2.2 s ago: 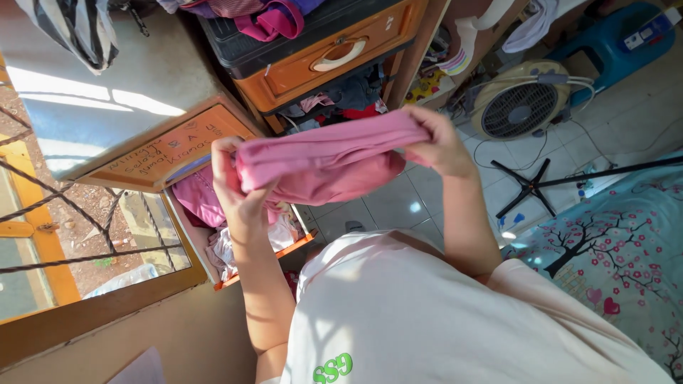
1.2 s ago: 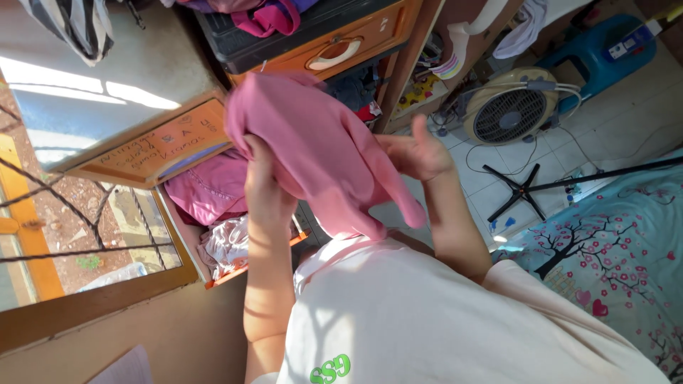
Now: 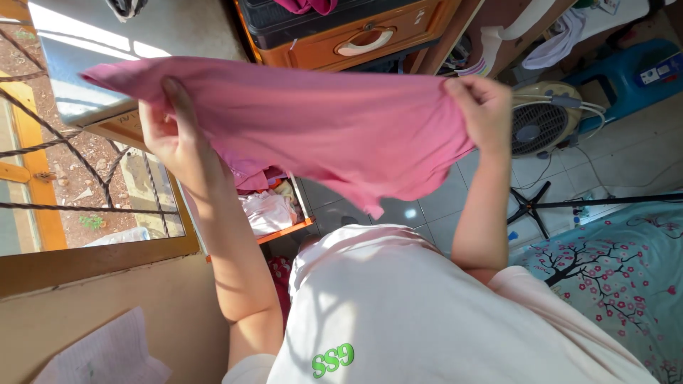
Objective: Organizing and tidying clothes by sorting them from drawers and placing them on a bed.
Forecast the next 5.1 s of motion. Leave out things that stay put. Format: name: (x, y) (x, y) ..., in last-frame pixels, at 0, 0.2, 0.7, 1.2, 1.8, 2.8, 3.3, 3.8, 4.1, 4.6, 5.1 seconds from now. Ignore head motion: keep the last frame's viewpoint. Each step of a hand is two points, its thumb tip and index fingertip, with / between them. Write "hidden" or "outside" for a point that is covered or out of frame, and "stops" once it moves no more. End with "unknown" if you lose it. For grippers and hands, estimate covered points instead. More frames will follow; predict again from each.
pink garment: (320, 123) (319, 103) (327, 103) (359, 121) (412, 175) (381, 115) (414, 127) (363, 148) (313, 157) (209, 160) (226, 158)
left hand: (185, 90)/(174, 74) (174, 65)/(175, 56) (166, 47)/(165, 36) (384, 154)/(383, 108) (382, 193)/(392, 166) (402, 166)/(390, 127) (371, 204)/(371, 170) (357, 171)/(355, 140) (293, 153)/(295, 152) (168, 193)/(201, 180) (243, 176)/(216, 161)
right hand: (447, 86)/(445, 87) (458, 103)/(464, 91) (469, 68)/(461, 79) (390, 113)/(372, 100) (438, 114)/(421, 125) (387, 105)/(389, 112) (467, 65)/(460, 45) (407, 121)/(340, 126) (330, 174)/(310, 169) (250, 160)/(218, 149) (258, 187)/(241, 165)

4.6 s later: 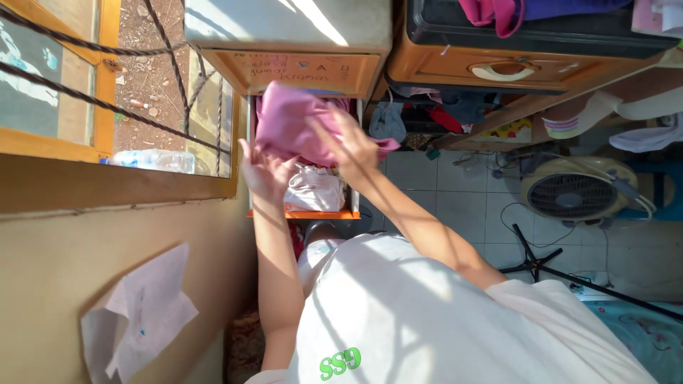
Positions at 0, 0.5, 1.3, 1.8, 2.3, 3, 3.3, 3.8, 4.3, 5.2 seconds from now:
pink garment: (301, 126) (304, 122) (307, 123) (304, 111) (304, 111) (304, 111) hidden hidden hidden hidden
orange-front plastic drawer: (305, 176) (305, 176) (305, 176) (304, 156) (304, 153) (301, 123) (303, 107) (308, 117) (316, 106) (316, 106)
left hand: (245, 139)/(278, 138) (311, 145)/(292, 120) (306, 159)/(293, 126) (305, 221)/(287, 185) (295, 207)/(290, 186) (297, 158)/(293, 137) (299, 138)/(253, 109) (308, 148)/(283, 125) (302, 143)/(284, 124) (303, 146)/(308, 145)
right hand: (339, 141)/(317, 120) (320, 161)/(314, 133) (321, 168)/(317, 129) (330, 205)/(326, 146) (328, 211)/(323, 159) (347, 159)/(325, 133) (345, 140)/(389, 118) (348, 128)/(338, 125) (341, 135)/(339, 122) (327, 138)/(324, 139)

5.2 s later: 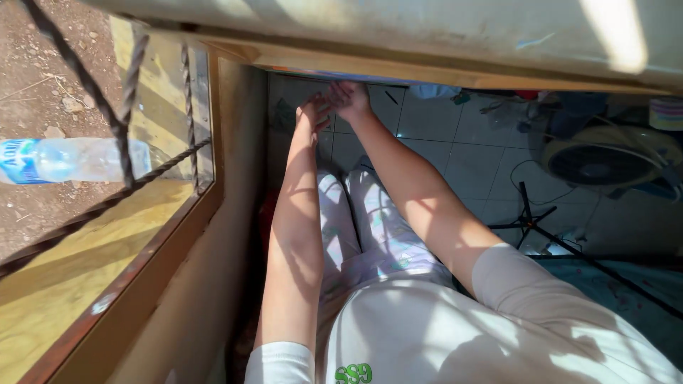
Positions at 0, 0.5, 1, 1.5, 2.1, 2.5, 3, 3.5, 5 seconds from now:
green-front plastic drawer: (336, 81) (340, 85) (354, 114) (352, 131) (354, 144) (351, 136) stops
large bundle of mixed small clothes: hidden (350, 105) (350, 105) (350, 105) (350, 105) (343, 131) (347, 129) (343, 129) (458, 324)
left hand: (316, 96)/(320, 92) (309, 100)/(298, 100) (349, 142)/(320, 127) (344, 171)/(344, 171) (344, 191)/(340, 188) (308, 155)/(324, 151) (312, 144)/(326, 135) (315, 154)/(321, 141) (336, 242)/(357, 215)
right hand: (347, 80)/(341, 80) (341, 105)/(342, 95) (373, 165)/(370, 156) (381, 178)/(381, 179) (370, 173)/(373, 159) (359, 125)/(386, 54) (359, 103)/(369, 59) (361, 155)/(364, 133) (432, 315)/(448, 281)

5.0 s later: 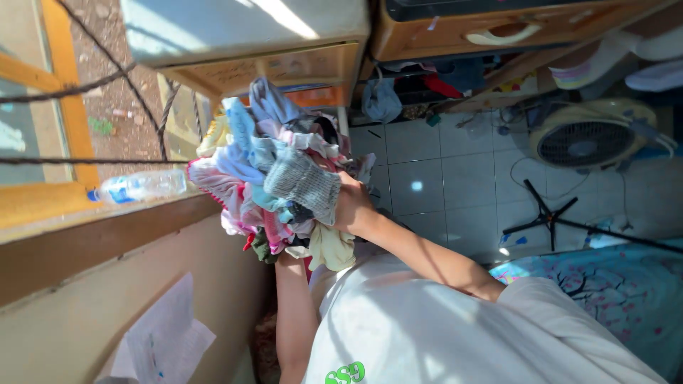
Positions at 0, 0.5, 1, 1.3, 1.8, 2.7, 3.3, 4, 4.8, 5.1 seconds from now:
large bundle of mixed small clothes: (283, 176) (412, 144) (585, 188) outside (665, 365) (542, 379) (570, 358) stops
left hand: (271, 196)/(284, 179) (357, 132)/(370, 123) (527, 139)/(533, 144) (626, 196)/(620, 204) (610, 327)/(600, 328) (536, 357)/(540, 347) (600, 304)/(590, 306) (454, 149)/(457, 146) (384, 212)/(383, 204) (335, 206)/(334, 202)
right hand: (313, 209)/(309, 180) (417, 186)/(445, 149) (540, 221)/(579, 219) (674, 276)/outside outside (526, 366)/(530, 376) (630, 336)/(638, 340) (604, 170)/(611, 160) (456, 173)/(451, 162) (371, 181)/(358, 163)

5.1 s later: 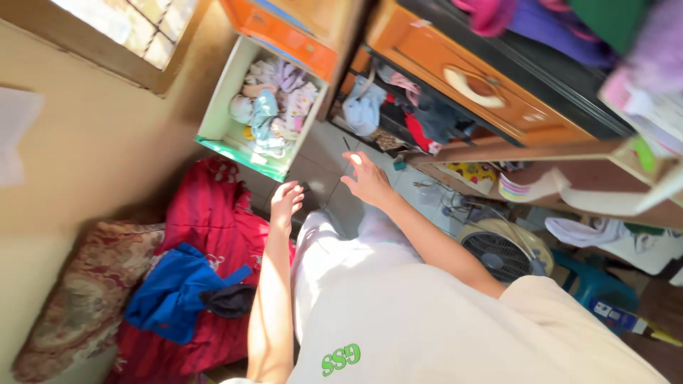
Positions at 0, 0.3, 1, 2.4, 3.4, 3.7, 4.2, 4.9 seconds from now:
small bundle of pastel clothes: (272, 105) (272, 105) (270, 106) (385, 161) outside outside outside outside
pale pink floral garment: (297, 109) (297, 109) (283, 120) (371, 201) outside outside outside outside
left hand: (294, 185)/(295, 181) (287, 161)/(270, 144) (272, 134)/(248, 97) (359, 179)/(370, 146) outside outside outside outside
right hand: (343, 180)/(343, 157) (295, 142)/(288, 113) (288, 99)/(261, 93) (396, 178)/(412, 163) outside outside outside outside

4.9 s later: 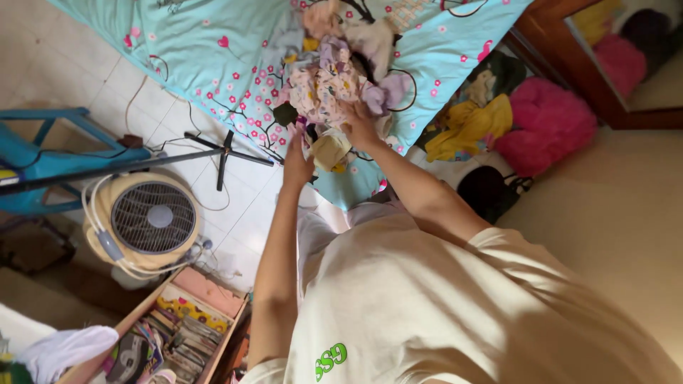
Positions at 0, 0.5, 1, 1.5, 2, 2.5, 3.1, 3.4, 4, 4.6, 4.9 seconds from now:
small bundle of pastel clothes: (336, 59) (305, 48) (305, 48) (305, 48) (305, 48) (305, 48) (305, 48) (305, 48) hidden hidden hidden
pale pink floral garment: (323, 94) (325, 94) (300, 135) (278, 236) (255, 230) (205, 285) (210, 378) outside outside outside outside
left hand: (312, 154)/(297, 125) (322, 195)/(315, 181) (268, 195)/(284, 187) (230, 251)/(195, 209) (206, 260)/(243, 240) (191, 337)/(164, 322) outside outside outside outside outside
right hand: (340, 126)/(337, 100) (354, 123)/(357, 119) (296, 147)/(300, 137) (310, 212)/(310, 195) (257, 203)/(248, 195) (209, 238)/(202, 228) (214, 350)/(166, 330) (215, 373)/(209, 359) outside outside outside

